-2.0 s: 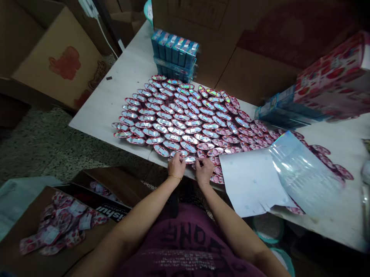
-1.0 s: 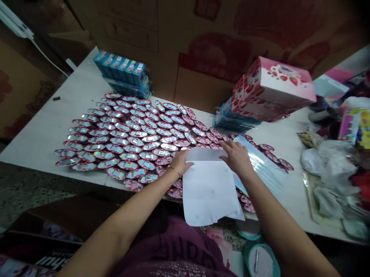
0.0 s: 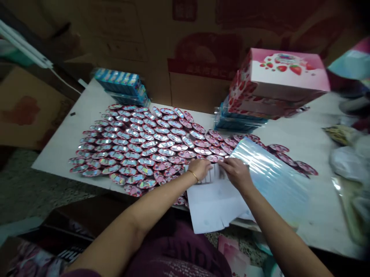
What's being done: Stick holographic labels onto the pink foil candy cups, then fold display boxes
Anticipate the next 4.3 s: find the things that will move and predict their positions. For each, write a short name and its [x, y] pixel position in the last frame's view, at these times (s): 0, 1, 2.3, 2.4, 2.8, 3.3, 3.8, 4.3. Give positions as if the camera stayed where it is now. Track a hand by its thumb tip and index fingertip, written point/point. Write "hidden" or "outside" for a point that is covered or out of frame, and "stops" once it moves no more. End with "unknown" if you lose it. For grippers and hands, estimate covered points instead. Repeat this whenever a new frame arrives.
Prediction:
white label backing sheet: [213, 199] [216, 203] [205, 197] [205, 197] [205, 197] [205, 197] [219, 198] [227, 197]
small holographic label: hidden hidden [136, 204] [132, 196] [132, 193] stops
left hand: [212, 166]/[209, 169] [211, 164]/[208, 169] [127, 198]/[126, 192] [124, 191]/[123, 186] [125, 189]/[126, 183] [125, 187]/[126, 179] [208, 172]/[203, 169] [210, 170]/[209, 169]
right hand: [223, 167]/[217, 164] [224, 168]/[218, 164] [141, 202]/[144, 205] [137, 198]/[139, 201] [138, 195]/[139, 197] [148, 199]/[144, 189] [228, 175]/[219, 169] [233, 165]/[225, 160]

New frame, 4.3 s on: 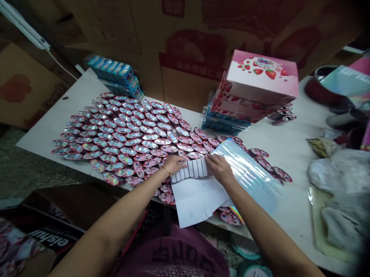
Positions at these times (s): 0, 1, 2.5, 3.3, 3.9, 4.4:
small holographic label: hidden [203, 173] [140, 172] [139, 171] stops
left hand: [186, 166]/[186, 165] [185, 161]/[187, 158] [136, 164]/[139, 160] [132, 166]/[135, 166] [188, 161]/[187, 159] [197, 173]/[199, 158]
right hand: [209, 163]/[203, 157] [209, 171]/[208, 174] [143, 178]/[141, 180] [141, 185]/[140, 178] [209, 164]/[206, 162] [214, 162]/[210, 157]

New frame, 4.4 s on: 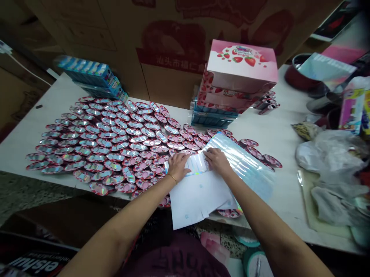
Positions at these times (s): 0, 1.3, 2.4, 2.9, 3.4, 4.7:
left hand: [190, 171]/[191, 155] [189, 165]/[190, 155] [199, 168]/[203, 159] [199, 168]/[203, 158] [207, 170]/[209, 158] [207, 170]/[208, 158]
right hand: [206, 157]/[202, 152] [208, 153]/[205, 151] [217, 161]/[214, 162] [214, 157]/[211, 156] [213, 158]/[209, 153] [213, 160]/[209, 155]

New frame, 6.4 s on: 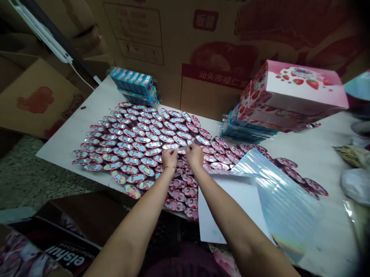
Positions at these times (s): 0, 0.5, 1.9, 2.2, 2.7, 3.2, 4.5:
small holographic label: hidden hidden hidden hidden hidden [269, 191] [180, 163]
left hand: [177, 149]/[177, 150] [177, 151]/[178, 152] [185, 148]/[185, 145] [237, 178]/[233, 170] [238, 182]/[239, 175] [238, 180]/[239, 174] [174, 162]/[174, 159]
right hand: [189, 148]/[187, 150] [190, 151]/[190, 152] [204, 156]/[198, 151] [255, 194]/[248, 195] [259, 183]/[255, 175] [276, 193]/[272, 194] [187, 165]/[186, 167]

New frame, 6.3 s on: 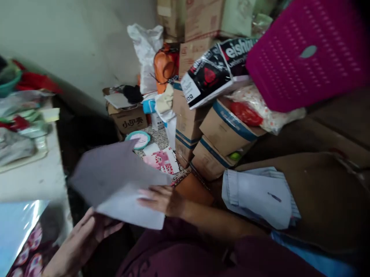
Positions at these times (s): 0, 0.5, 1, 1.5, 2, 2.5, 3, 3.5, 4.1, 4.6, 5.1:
white label backing sheet: [119, 183] [270, 191] hidden hidden hidden hidden hidden hidden hidden hidden hidden
holographic label sheet: [16, 229] [16, 229] [16, 229] [16, 229] [22, 255] outside outside outside outside outside outside
right hand: [155, 206]/[141, 204] [258, 198]/[258, 206] unknown

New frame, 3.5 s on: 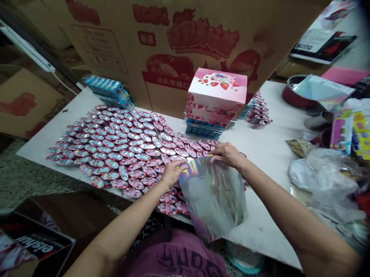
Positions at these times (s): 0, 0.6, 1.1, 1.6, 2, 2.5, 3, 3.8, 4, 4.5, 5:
holographic label sheet: [213, 196] [214, 207] [220, 198] [218, 199] [202, 197] [203, 188] [203, 188] [202, 191] [202, 191] [200, 191] [197, 191]
small holographic label: hidden hidden hidden hidden [185, 168] [164, 146] [168, 145] stops
left hand: [187, 167]/[188, 162] [191, 170]/[191, 174] [192, 171]/[191, 170] [191, 171]/[190, 174] [180, 166]/[179, 166] [161, 145]/[161, 145] [163, 141]/[165, 143] [176, 162]/[175, 161] stops
right hand: [209, 158]/[210, 157] [209, 172]/[217, 172] [197, 168]/[194, 161] [195, 176]/[189, 172] [189, 168]/[188, 171] [170, 145]/[171, 147] [174, 144]/[173, 147] [181, 163]/[178, 160] [182, 165]/[179, 164] [181, 158]/[180, 155] [183, 159]/[181, 160]

